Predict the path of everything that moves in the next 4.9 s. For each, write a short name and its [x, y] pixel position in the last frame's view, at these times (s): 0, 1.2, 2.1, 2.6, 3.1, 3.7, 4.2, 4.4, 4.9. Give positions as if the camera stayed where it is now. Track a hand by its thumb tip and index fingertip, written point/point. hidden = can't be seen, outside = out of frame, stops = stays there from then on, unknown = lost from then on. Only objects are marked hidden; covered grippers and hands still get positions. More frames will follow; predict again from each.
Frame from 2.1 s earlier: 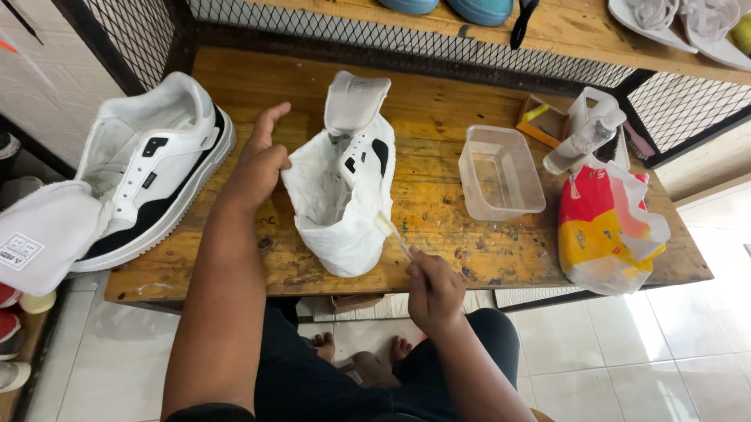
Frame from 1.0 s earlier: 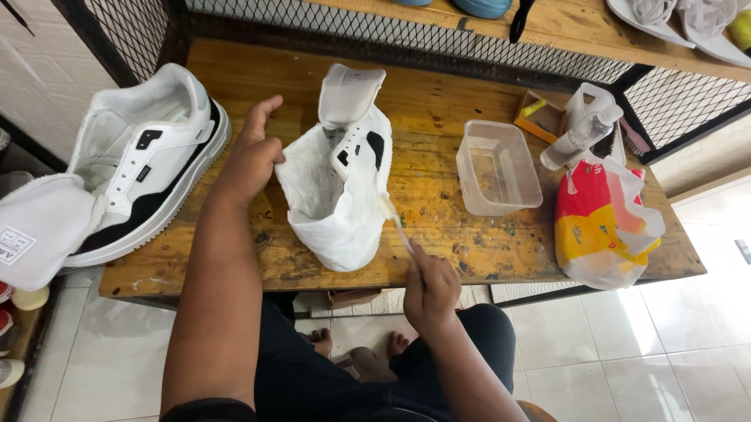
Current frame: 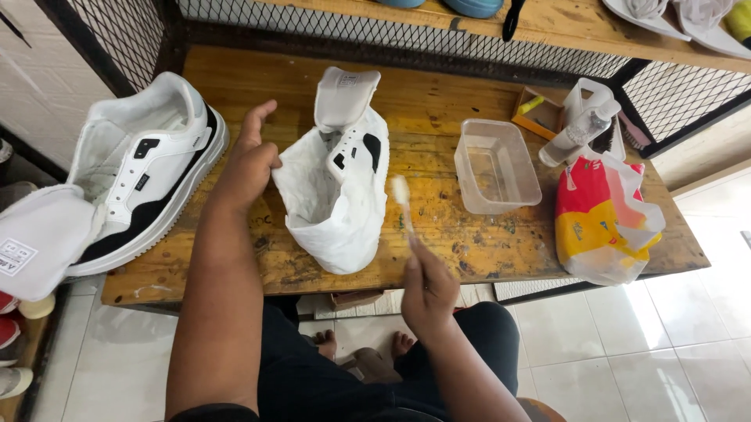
clear toothbrush: [408, 222] [386, 210] [407, 182] [462, 176] [512, 190] [427, 203] [394, 217] [385, 223] [398, 225]
tissue-covered white and black sneaker: [336, 183] [333, 178] [334, 177] [334, 180] [333, 180] [333, 180] [333, 179] [326, 177] [321, 176]
left hand: [278, 163]/[276, 103] [275, 161]/[278, 109] [278, 159]/[281, 108] [278, 160]/[284, 110] [278, 160]/[282, 110] [280, 162]/[288, 107] [276, 168]/[288, 115] [270, 173]/[281, 116] [262, 180]/[274, 121]
right hand: [414, 262]/[409, 240] [393, 244]/[391, 225] [429, 212]/[420, 192] [473, 209]/[468, 207] [525, 208]/[526, 205] [447, 242]/[440, 233] [402, 258]/[400, 246] [395, 258]/[393, 247] [405, 262]/[401, 247]

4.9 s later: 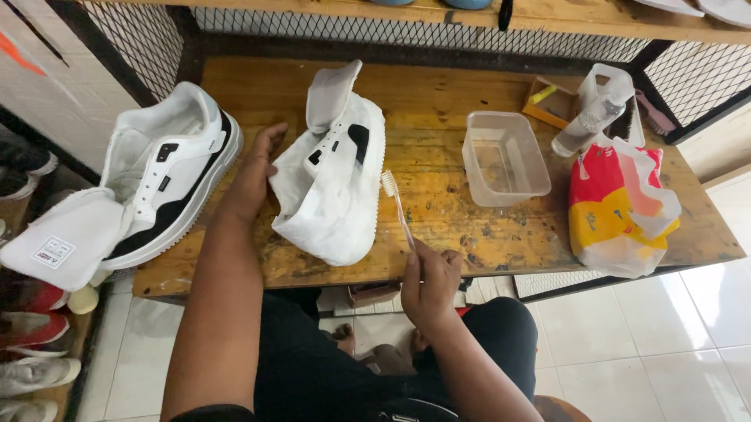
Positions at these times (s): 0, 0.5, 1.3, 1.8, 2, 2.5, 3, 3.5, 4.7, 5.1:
clear toothbrush: [404, 219] [399, 220] [395, 238] [377, 255] [375, 258] [386, 248] [390, 240] [383, 239] [391, 234] [421, 226]
right hand: [411, 256]/[407, 241] [407, 255]/[406, 246] [400, 274]/[399, 264] [389, 286]/[385, 271] [391, 289]/[385, 273] [402, 283]/[398, 266] [405, 279]/[401, 260] [400, 275]/[395, 260] [405, 271]/[399, 255] [432, 264]/[428, 252]

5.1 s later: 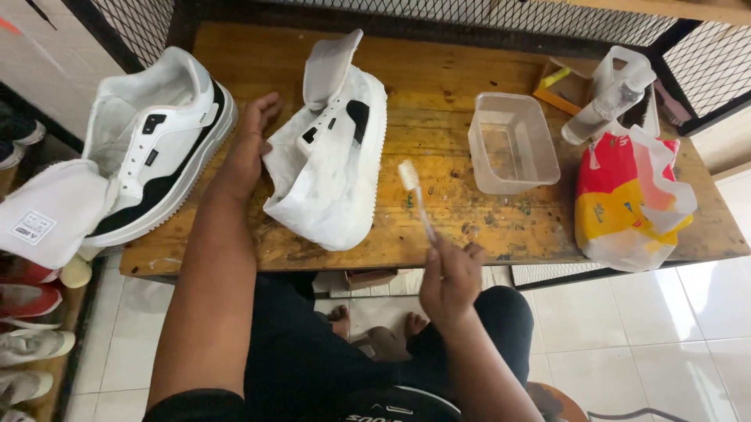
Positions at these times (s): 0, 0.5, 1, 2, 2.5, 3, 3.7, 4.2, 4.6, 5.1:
clear toothbrush: [422, 211] [541, 164] [469, 174] [380, 219] [371, 222] [396, 237] [394, 250] [378, 241] [378, 247] [374, 248]
left hand: [267, 155]/[274, 97] [265, 153]/[274, 94] [268, 152]/[275, 95] [266, 154]/[279, 102] [264, 146]/[280, 100] [264, 155]/[277, 100] [279, 133]/[284, 95] [275, 133]/[285, 97] [271, 127]/[286, 94] [267, 126]/[287, 95]
right hand: [432, 250]/[429, 237] [557, 188]/[556, 176] [492, 211]/[491, 189] [394, 275]/[402, 246] [388, 270]/[387, 241] [407, 284]/[408, 259] [414, 291]/[413, 269] [399, 279]/[397, 256] stops

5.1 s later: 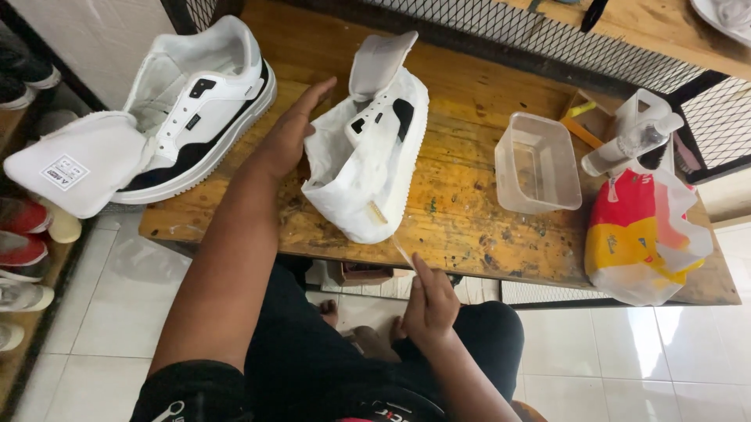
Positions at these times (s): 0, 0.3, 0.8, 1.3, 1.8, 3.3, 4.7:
clear toothbrush: [397, 244] [412, 262] [393, 256] [397, 252] [401, 249] [557, 194] [408, 231]
left hand: [316, 107]/[337, 80] [316, 108]/[334, 79] [320, 108]/[337, 81] [321, 108]/[337, 81] [316, 108]/[336, 82] [314, 126]/[338, 76] [318, 126]/[339, 79]
right hand: [420, 278]/[420, 260] [432, 292]/[435, 274] [410, 282]/[408, 290] [414, 281]/[409, 280] [419, 279]/[417, 273] [573, 211]/[574, 213] [441, 233]/[441, 235]

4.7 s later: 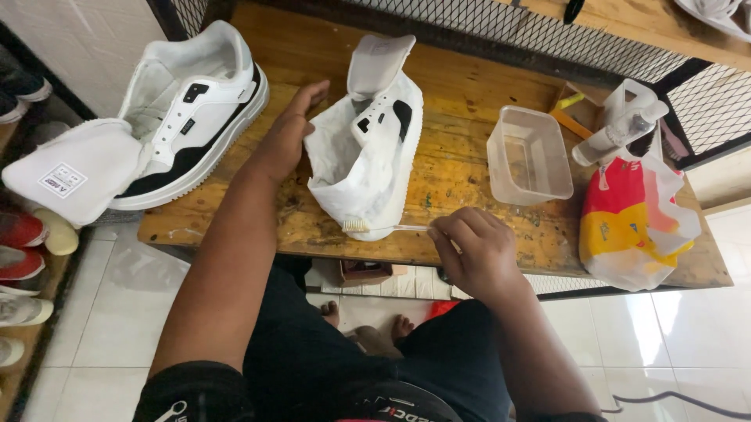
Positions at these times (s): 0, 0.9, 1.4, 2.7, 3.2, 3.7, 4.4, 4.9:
clear toothbrush: [401, 227] [412, 235] [397, 250] [385, 249] [393, 225] [405, 225] [410, 213] [400, 227]
right hand: [434, 228]/[434, 231] [440, 234]/[444, 235] [428, 248]/[432, 246] [412, 251]/[421, 247] [421, 230]/[427, 228] [428, 226]/[438, 232] [428, 213]/[435, 216] [425, 227]/[436, 233]

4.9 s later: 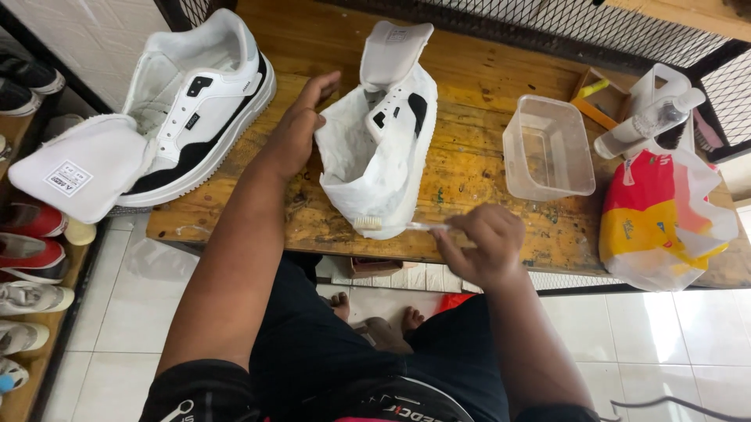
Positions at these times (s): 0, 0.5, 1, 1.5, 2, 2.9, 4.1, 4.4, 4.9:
clear toothbrush: [412, 225] [401, 234] [423, 212] [431, 222] [432, 226] [429, 252] [441, 226] [451, 211] [425, 211]
right hand: [438, 225]/[450, 231] [428, 236]/[441, 235] [445, 222]/[448, 237] [450, 224]/[455, 242] [452, 223]/[471, 235] [433, 280]/[411, 305] [445, 253]/[423, 275] [445, 244]/[428, 259] [428, 239]/[417, 256]

